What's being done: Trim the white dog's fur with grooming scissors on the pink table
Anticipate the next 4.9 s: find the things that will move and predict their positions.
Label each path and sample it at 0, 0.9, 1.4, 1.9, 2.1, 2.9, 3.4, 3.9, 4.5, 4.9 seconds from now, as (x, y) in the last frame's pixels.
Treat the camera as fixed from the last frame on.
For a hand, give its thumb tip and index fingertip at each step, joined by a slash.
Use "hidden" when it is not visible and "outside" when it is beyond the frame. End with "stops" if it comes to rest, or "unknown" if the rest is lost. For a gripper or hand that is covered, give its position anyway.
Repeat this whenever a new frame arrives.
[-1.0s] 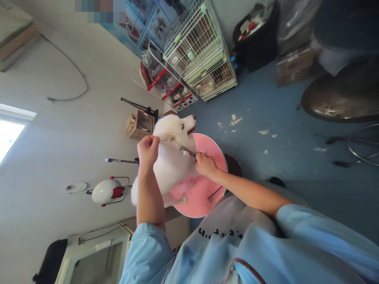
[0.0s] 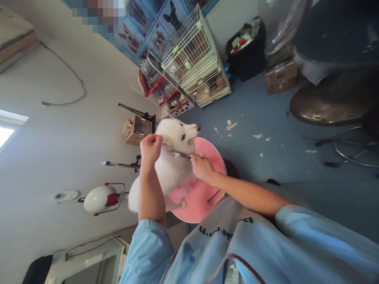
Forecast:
metal grooming scissors: (186, 155) (192, 166) (196, 159) (198, 157) (199, 155) (186, 139) (173, 131) (167, 133) (158, 140) (156, 142)
fluffy white dog: (169, 159) (171, 158) (171, 157) (169, 153) (167, 153) (166, 143) (162, 147) (159, 149) (163, 156) (166, 159)
left hand: (160, 137)/(161, 140) (146, 150)/(147, 153) (147, 156)/(147, 161) (146, 167)/(146, 171) (150, 165)/(150, 171) (184, 142)/(185, 147) (175, 145)/(176, 150) (175, 147)/(181, 150) (185, 153)/(188, 157) (190, 154)/(190, 162)
right hand: (195, 164)/(193, 161) (194, 176)/(193, 171) (199, 173)/(198, 168) (204, 167)/(200, 164) (203, 161)/(198, 160) (197, 142)/(191, 144) (185, 131)/(179, 135) (177, 129)/(174, 133) (166, 133)/(162, 135) (163, 133)/(160, 135)

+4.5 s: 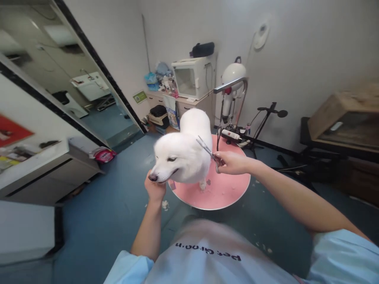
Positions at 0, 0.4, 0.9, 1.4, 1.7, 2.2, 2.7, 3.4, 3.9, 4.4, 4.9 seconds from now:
metal grooming scissors: (211, 154) (206, 151) (203, 151) (202, 154) (201, 157) (201, 158) (200, 146) (198, 136) (185, 131) (175, 130) (171, 131)
fluffy white dog: (187, 151) (185, 152) (184, 153) (184, 152) (184, 152) (184, 150) (185, 151) (178, 149) (173, 147) (176, 151) (182, 152)
left hand: (163, 172)/(162, 172) (161, 175)/(159, 171) (161, 174)/(154, 171) (158, 173)/(157, 174) (162, 173)/(160, 173) (163, 172)/(160, 171) (165, 168)/(155, 165) unknown
right hand: (217, 170)/(218, 164) (217, 166)/(216, 160) (216, 165)/(212, 160) (214, 167)/(210, 162) (211, 169)/(209, 163) (211, 170)/(208, 165) (211, 159)/(209, 155) (208, 147)/(207, 147) (192, 137)/(197, 140) (183, 129)/(180, 127) unknown

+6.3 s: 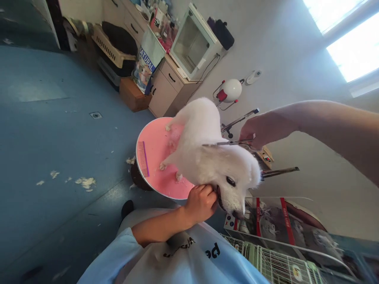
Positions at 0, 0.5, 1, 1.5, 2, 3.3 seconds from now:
metal grooming scissors: (232, 144) (231, 132) (207, 199) (217, 175) (214, 174) (171, 240)
fluffy white dog: (207, 151) (206, 150) (192, 141) (190, 140) (195, 138) (198, 141)
left hand: (214, 197)/(213, 200) (208, 194)/(208, 199) (190, 176)/(186, 171) (196, 173)/(189, 168) (205, 170)/(200, 174) (150, 171)/(145, 173)
right hand: (249, 149)/(252, 145) (244, 132)/(248, 134) (204, 197)/(207, 199) (213, 188)/(212, 181) (206, 186)/(205, 180) (169, 234)/(171, 242)

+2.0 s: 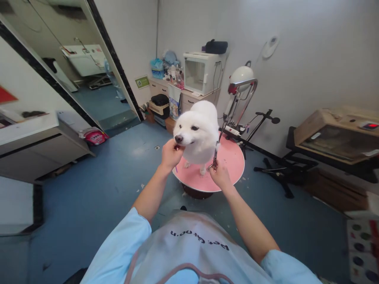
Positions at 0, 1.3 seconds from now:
metal grooming scissors: (216, 156) (197, 226)
fluffy white dog: (198, 134) (210, 138)
left hand: (182, 146)/(181, 150) (178, 170)/(176, 173)
right hand: (209, 168)/(210, 164) (195, 221)/(197, 227)

